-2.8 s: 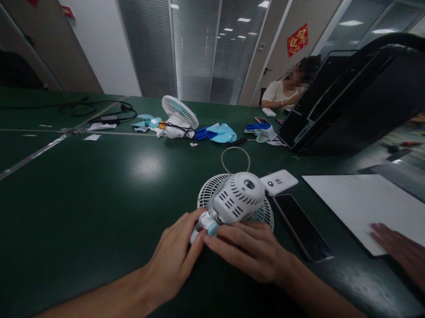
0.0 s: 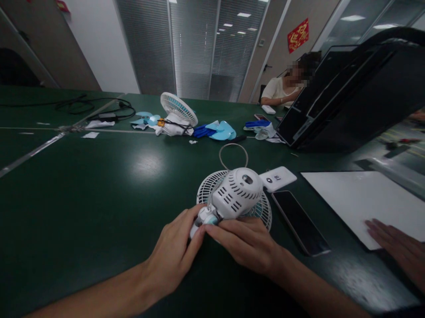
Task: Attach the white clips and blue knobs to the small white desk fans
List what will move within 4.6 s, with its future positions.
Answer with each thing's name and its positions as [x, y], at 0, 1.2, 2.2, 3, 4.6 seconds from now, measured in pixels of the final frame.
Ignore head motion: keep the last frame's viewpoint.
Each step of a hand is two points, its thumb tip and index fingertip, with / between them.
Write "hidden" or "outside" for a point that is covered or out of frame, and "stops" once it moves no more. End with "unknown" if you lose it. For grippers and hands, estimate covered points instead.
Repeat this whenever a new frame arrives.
right hand: [225, 238]/[209, 229] [225, 237]/[210, 228] [233, 238]/[220, 230] [224, 233]/[220, 229] [247, 189]/[244, 170]

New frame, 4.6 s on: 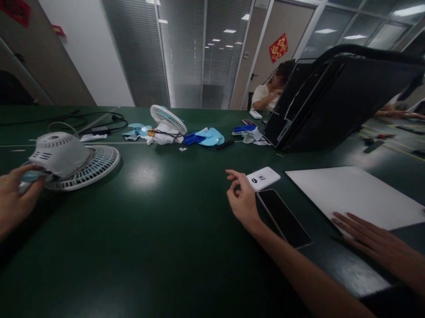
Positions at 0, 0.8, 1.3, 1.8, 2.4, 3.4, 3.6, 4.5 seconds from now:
small white desk fan: hidden hidden [95, 164] [199, 197] [213, 201] stops
white plastic clip: hidden hidden [55, 182] [162, 213] [161, 231] [167, 223] [169, 220] [167, 222]
light blue knob: hidden hidden [62, 207] [168, 230] [178, 238] [176, 241] [176, 242] [182, 235]
right hand: [232, 189]/[228, 172] [232, 190]/[224, 177] [229, 190]/[221, 184] [225, 209]/[215, 211] [187, 265]/[179, 257] [181, 248]/[177, 241] [185, 251]/[179, 245] [194, 246]/[184, 238]

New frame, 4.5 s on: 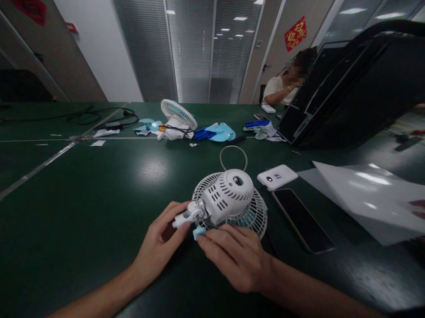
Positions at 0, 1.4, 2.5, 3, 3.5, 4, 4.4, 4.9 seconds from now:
white plastic clip: [183, 219] [190, 234] [190, 239] stops
left hand: [190, 223]/[196, 208] [198, 237]/[196, 222] [200, 242]/[196, 230] [201, 241]/[197, 230] [199, 245]/[197, 232] [199, 240]/[197, 230] stops
right hand: [212, 246]/[201, 236] [212, 238]/[208, 231] [220, 245]/[206, 240] [222, 246]/[206, 242] [223, 246]/[208, 239] [215, 242]/[212, 235] [222, 246]/[209, 240] [213, 242]/[214, 236]

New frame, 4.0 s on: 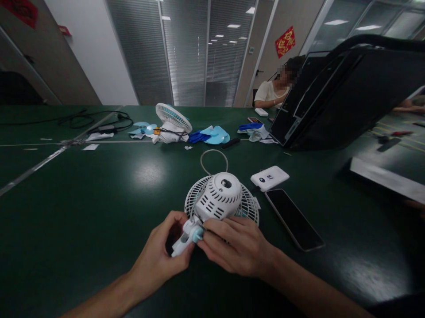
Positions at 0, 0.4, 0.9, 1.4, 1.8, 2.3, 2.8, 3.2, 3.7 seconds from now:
left hand: [192, 242]/[190, 232] [191, 245]/[189, 234] [192, 242]/[189, 233] [191, 239]/[189, 224] [189, 239]/[190, 226] [188, 239]/[190, 226] [189, 238]/[191, 223] stops
right hand: [208, 243]/[205, 237] [214, 247]/[202, 241] [206, 243]/[206, 237] [210, 242]/[200, 238] [208, 240]/[201, 234] [204, 237]/[203, 233] [215, 237]/[202, 233] [208, 236]/[205, 233] [215, 235]/[202, 232]

